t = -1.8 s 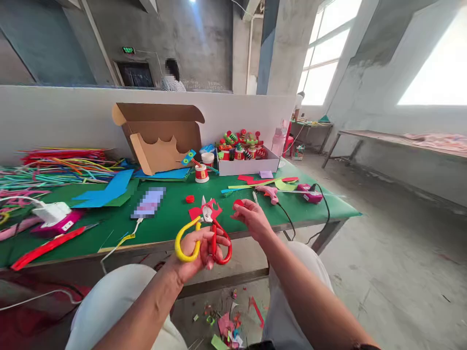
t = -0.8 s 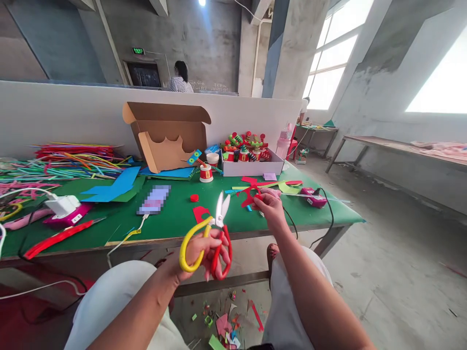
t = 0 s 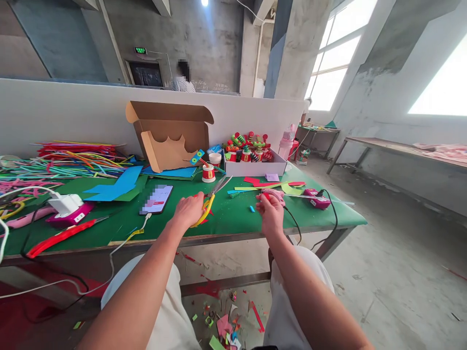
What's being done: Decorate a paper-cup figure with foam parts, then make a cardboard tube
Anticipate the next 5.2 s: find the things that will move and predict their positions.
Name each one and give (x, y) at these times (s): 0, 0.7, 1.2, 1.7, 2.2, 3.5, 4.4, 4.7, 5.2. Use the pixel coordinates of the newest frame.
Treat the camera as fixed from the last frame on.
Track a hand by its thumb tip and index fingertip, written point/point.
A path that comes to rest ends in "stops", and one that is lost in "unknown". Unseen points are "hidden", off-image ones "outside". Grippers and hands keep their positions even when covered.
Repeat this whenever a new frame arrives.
scissors with red and yellow handles: (208, 202) (209, 227) (220, 232) (224, 234) stops
small red foam circle: (261, 197) (248, 204) (244, 207) (244, 208) (242, 209) stops
left hand: (202, 206)/(202, 202) (212, 230)/(211, 229) (210, 241)/(212, 233) (217, 241)/(217, 235) (216, 241)/(217, 236) (215, 242)/(217, 238) (213, 241)/(216, 239) stops
right hand: (261, 192)/(262, 197) (247, 202)/(248, 203) (243, 204)/(244, 207) stops

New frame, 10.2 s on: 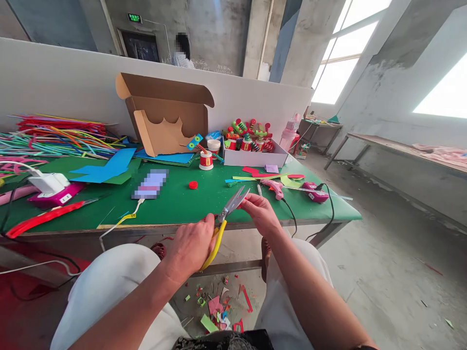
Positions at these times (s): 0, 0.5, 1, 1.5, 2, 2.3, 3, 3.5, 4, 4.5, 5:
scissors with red and yellow handles: (220, 225) (220, 225) (220, 225) (220, 225) (219, 226) (218, 227) (202, 222) (208, 220) (218, 201) (212, 201) (213, 205)
small red foam circle: (242, 201) (242, 202) (242, 202) (242, 203) (242, 203) (242, 204) (244, 196) (230, 204) (237, 193) (242, 196) (239, 197)
left hand: (208, 233)/(210, 230) (208, 233)/(211, 230) (207, 233)/(210, 230) (208, 232)/(209, 231) (205, 234)/(208, 232) (204, 235)/(207, 233) (223, 223)/(207, 234) (226, 220)/(212, 235) (236, 200)/(224, 212) (217, 203)/(217, 201) (207, 210)/(214, 192)
right hand: (239, 199)/(237, 202) (240, 200)/(237, 201) (240, 200)/(237, 202) (240, 199)/(237, 203) (240, 199)/(237, 204) (239, 201)/(237, 204) (258, 184)/(241, 191) (231, 193)/(237, 193) (237, 187)/(242, 190) (241, 194)/(249, 198) (238, 192)/(238, 196)

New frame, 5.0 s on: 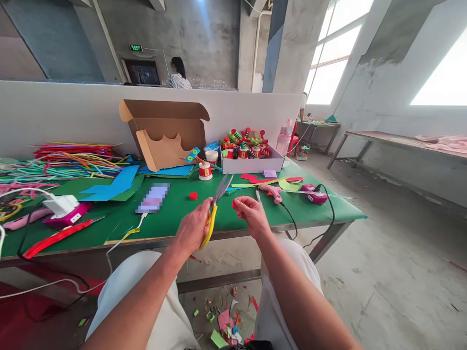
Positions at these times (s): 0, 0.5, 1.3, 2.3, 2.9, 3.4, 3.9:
scissors with red and yellow handles: (212, 214) (213, 218) (220, 223) (218, 223) (221, 225) (208, 216) (205, 225)
small red foam circle: (236, 204) (236, 206) (237, 206) (244, 203) (242, 201) (243, 200) (247, 209)
left hand: (206, 219)/(212, 202) (207, 221)/(215, 207) (212, 226)/(220, 211) (214, 226)/(217, 212) (217, 227)/(221, 211) (204, 219)/(207, 206) (205, 225)/(204, 216)
right hand: (234, 200)/(235, 203) (237, 201)/(238, 197) (237, 202)/(239, 203) (242, 198)/(243, 199) (240, 200)/(240, 203) (242, 197)/(241, 201) (256, 195)/(244, 194)

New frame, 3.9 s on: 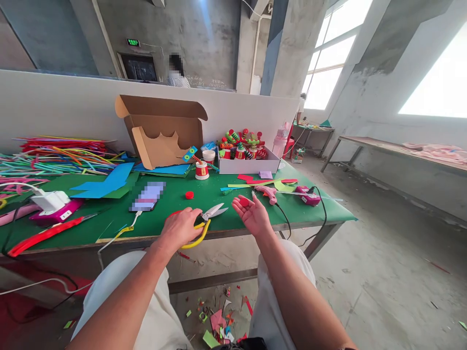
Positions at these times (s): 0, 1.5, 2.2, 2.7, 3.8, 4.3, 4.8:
small red foam circle: (243, 209) (211, 196) (186, 175) (193, 179) (212, 190) (203, 181) (201, 182)
pink hot glue gun: (267, 193) (267, 193) (267, 193) (267, 193) (267, 193) (270, 192) (274, 186)
left hand: (201, 224)/(200, 215) (211, 195)/(209, 202) (190, 175)/(187, 181) (200, 179)/(197, 185) (216, 189)/(212, 193) (206, 180)/(204, 185) (204, 180)/(202, 185)
right hand: (253, 195)/(240, 194) (223, 210)/(226, 216) (269, 184)/(271, 189) (239, 183)/(242, 189) (222, 187)/(227, 193) (273, 201)/(278, 205) (275, 189)/(278, 193)

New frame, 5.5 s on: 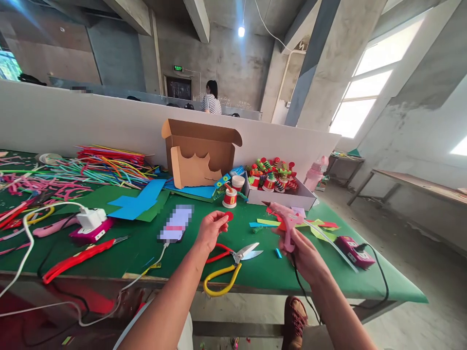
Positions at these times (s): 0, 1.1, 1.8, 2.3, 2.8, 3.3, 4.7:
small red foam circle: (229, 216) (223, 206) (231, 226) stops
pink hot glue gun: (287, 221) (274, 198) (287, 204) (288, 206) (309, 205) (343, 215) (318, 230)
paper-cup figure with blue head: (229, 196) (229, 196) (229, 196) (231, 197) (242, 194) (276, 256) (287, 271)
left hand: (231, 215)/(227, 217) (227, 204)/(222, 206) (228, 203)/(226, 200) (233, 180)/(233, 182) (251, 182)/(247, 187) (279, 233)/(274, 234) (311, 268)/(297, 251)
right hand: (290, 227)/(278, 230) (276, 203)/(274, 212) (289, 209)/(283, 215) (291, 210)/(283, 216) (313, 209)/(304, 215) (348, 229)/(339, 232) (317, 241)/(310, 236)

